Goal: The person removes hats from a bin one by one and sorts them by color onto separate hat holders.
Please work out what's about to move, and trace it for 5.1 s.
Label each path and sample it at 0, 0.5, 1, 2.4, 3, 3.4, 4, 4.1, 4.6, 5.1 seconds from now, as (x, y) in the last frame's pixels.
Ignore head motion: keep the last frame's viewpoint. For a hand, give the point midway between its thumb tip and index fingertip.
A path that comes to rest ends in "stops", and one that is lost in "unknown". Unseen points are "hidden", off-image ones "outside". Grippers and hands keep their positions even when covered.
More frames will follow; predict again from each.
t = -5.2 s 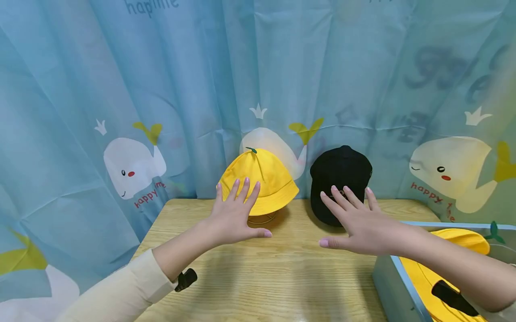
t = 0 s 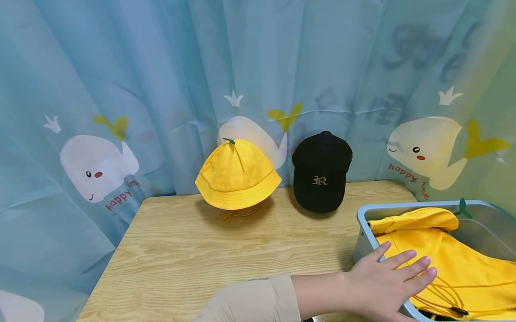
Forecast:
light blue plastic bin: (451, 264) (443, 262) (440, 265) (399, 257) (381, 256) (367, 255) (350, 256) (348, 255) (329, 256) (310, 256)
yellow bucket hat with sprout: (418, 220) (410, 220) (399, 219) (362, 215) (347, 215) (336, 214) (321, 214) (320, 214) (303, 214) (289, 216)
yellow bucket hat with sprout: (451, 271) (443, 271) (437, 273) (393, 264) (378, 263) (365, 262) (349, 261) (347, 261) (331, 261) (315, 262)
left hand: (433, 303) (421, 302) (409, 301) unknown

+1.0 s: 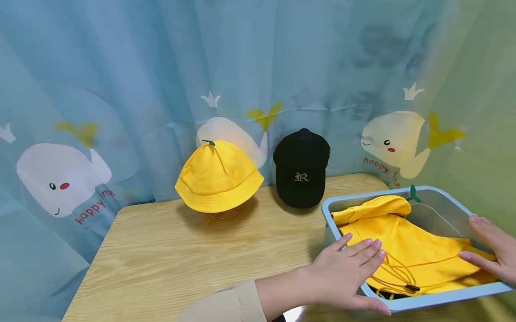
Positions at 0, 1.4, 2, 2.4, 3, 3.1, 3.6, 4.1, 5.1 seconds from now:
light blue plastic bin: (414, 248) (378, 244) (361, 245) (348, 246) (334, 247) (332, 247) (314, 250) (296, 252) (282, 257)
yellow bucket hat with sprout: (376, 208) (343, 208) (329, 209) (318, 209) (304, 209) (303, 209) (287, 210) (273, 213) (262, 215)
yellow bucket hat with sprout: (411, 255) (373, 251) (359, 252) (347, 252) (332, 252) (331, 252) (316, 254) (301, 257) (286, 262)

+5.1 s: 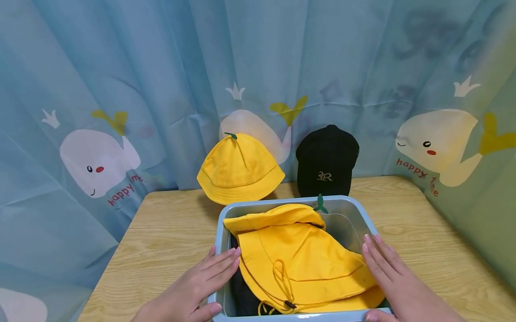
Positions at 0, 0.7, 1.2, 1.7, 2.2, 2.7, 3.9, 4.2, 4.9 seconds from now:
yellow bucket hat with sprout: (278, 216) (270, 217) (270, 217) (267, 218) (267, 218) (267, 218) (267, 218) (258, 221) (255, 226)
right hand: (360, 277) (350, 280) (350, 276) (346, 253) (331, 241) (311, 223) (274, 209) (273, 210) (273, 223)

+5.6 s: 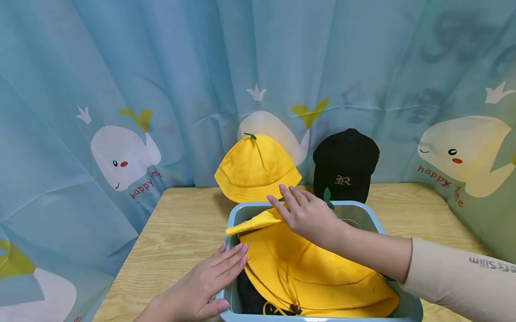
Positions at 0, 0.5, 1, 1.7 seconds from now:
yellow bucket hat with sprout: (274, 217) (281, 202) (291, 192) (293, 166)
right hand: (279, 201) (290, 177) (294, 152) (290, 120)

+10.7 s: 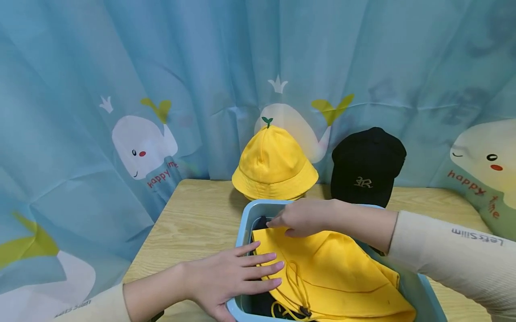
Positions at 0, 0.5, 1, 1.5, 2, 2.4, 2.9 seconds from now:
yellow bucket hat with sprout: (326, 273) (326, 273) (325, 274) (326, 274) (335, 262) (335, 246) hidden
right hand: (277, 233) (288, 240) (304, 243) (321, 244) (312, 219) (310, 210) unknown

